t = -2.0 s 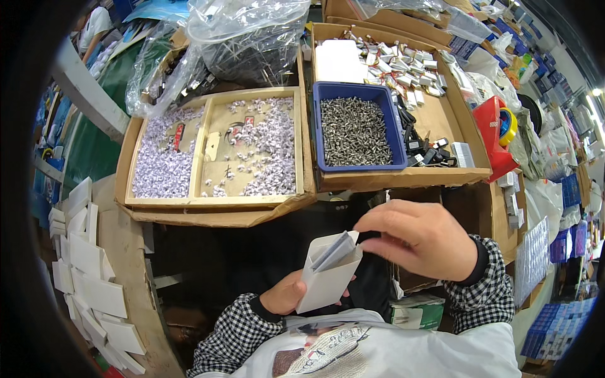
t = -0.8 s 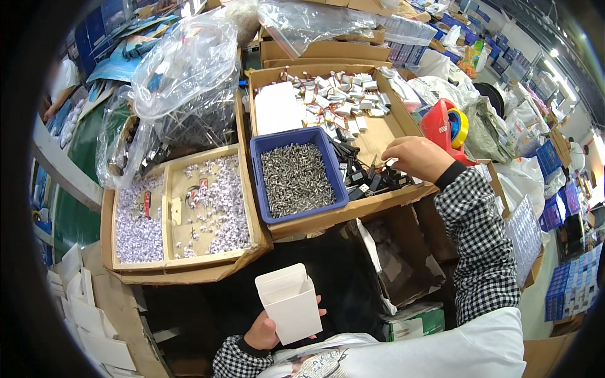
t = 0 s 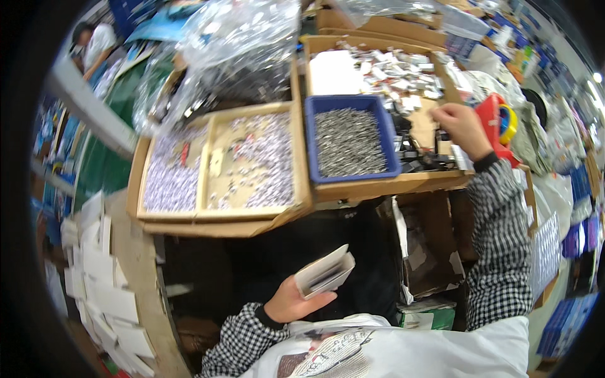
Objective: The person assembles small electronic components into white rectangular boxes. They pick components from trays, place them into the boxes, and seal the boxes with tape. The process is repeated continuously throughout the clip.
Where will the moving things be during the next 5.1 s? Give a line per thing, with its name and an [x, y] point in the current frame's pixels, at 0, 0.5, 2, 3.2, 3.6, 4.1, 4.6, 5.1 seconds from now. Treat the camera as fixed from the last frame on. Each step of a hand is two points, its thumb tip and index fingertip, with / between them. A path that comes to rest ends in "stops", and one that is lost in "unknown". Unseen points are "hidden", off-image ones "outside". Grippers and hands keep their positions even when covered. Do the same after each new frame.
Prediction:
small white cardboard box: [324, 274] [320, 280] [322, 272] [289, 262] [284, 256] [262, 254] [275, 262] [326, 239]
black USB charging cable: [441, 137] [309, 283] hidden hidden hidden hidden hidden hidden
left hand: [333, 298]/[333, 256] [337, 294]/[332, 257] [332, 282]/[326, 250] [303, 280]/[289, 246] [294, 270]/[282, 240] [276, 271]/[263, 241] [302, 276]/[292, 248] [335, 272]/[328, 238]
right hand: [430, 114]/[437, 128] [312, 269]/[312, 262] [359, 258]/[341, 248] [244, 169]/[244, 162] [207, 149]/[206, 146] [194, 157]/[196, 153] [272, 269]/[264, 255] [357, 136]/[353, 125]

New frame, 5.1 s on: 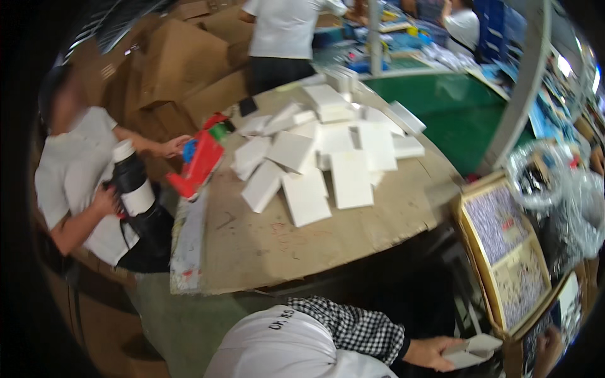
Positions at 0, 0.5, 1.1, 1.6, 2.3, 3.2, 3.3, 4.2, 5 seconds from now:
small white cardboard box: [470, 352] [467, 342] [449, 335] [449, 351] [455, 373] [442, 364] [445, 363] outside outside
left hand: [448, 370]/[467, 352] [450, 365]/[470, 351] [434, 357]/[449, 340] [439, 368]/[463, 348] [429, 375]/[456, 360] [420, 376]/[442, 364] [425, 374]/[434, 368] [432, 370]/[443, 372] outside
right hand: [542, 333]/[546, 326] [538, 331]/[540, 328] [540, 336]/[542, 335] [476, 358]/[487, 351] outside outside/[445, 376] outside/[442, 377] outside outside

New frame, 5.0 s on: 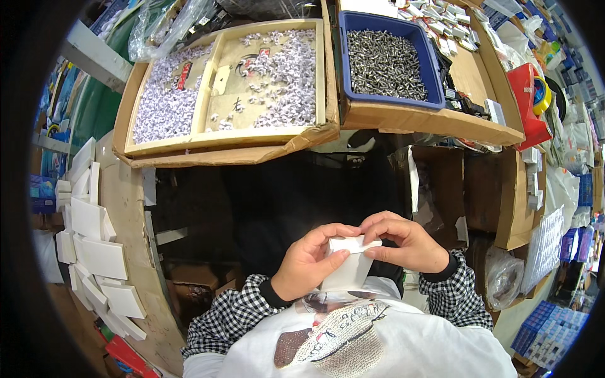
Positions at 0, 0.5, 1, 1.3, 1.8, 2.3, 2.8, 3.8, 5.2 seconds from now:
small white cardboard box: [348, 263] [352, 268] [353, 267] [351, 265] [354, 262] [358, 255] [355, 256] [358, 260] [334, 246]
strip of clear tape: hidden hidden hidden hidden hidden hidden [539, 122] [517, 136] hidden
left hand: [348, 254]/[357, 235] [344, 255]/[363, 250] [346, 271]/[360, 256] [344, 269]/[355, 259] [344, 263]/[354, 254] [342, 245]/[344, 237] [336, 241]/[341, 232] [337, 243]/[341, 234] [336, 252]/[340, 232]
right hand: [370, 255]/[363, 242] [378, 257]/[368, 246] [376, 262]/[368, 247] [368, 265]/[364, 247] [368, 260]/[364, 248] [529, 156]/[529, 151] [549, 123]/[541, 119] [530, 142]/[525, 139] [350, 239]/[348, 225]

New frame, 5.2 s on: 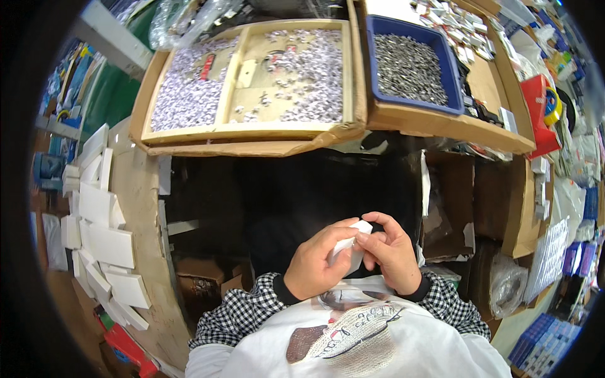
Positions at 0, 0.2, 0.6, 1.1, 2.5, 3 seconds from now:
small white cardboard box: [349, 246] [293, 246] [191, 237] [79, 232] [67, 237] [67, 237]
left hand: [349, 252]/[354, 232] [353, 241]/[364, 237] [210, 214]/[204, 193] [80, 240]/[64, 237] [340, 252]/[348, 242] [325, 248]/[332, 236]
right hand: [363, 240]/[362, 226] [355, 244]/[349, 232] [339, 218]/[329, 205] [320, 235]/[314, 234] [419, 13]/[422, 17] [409, 5]/[416, 14]

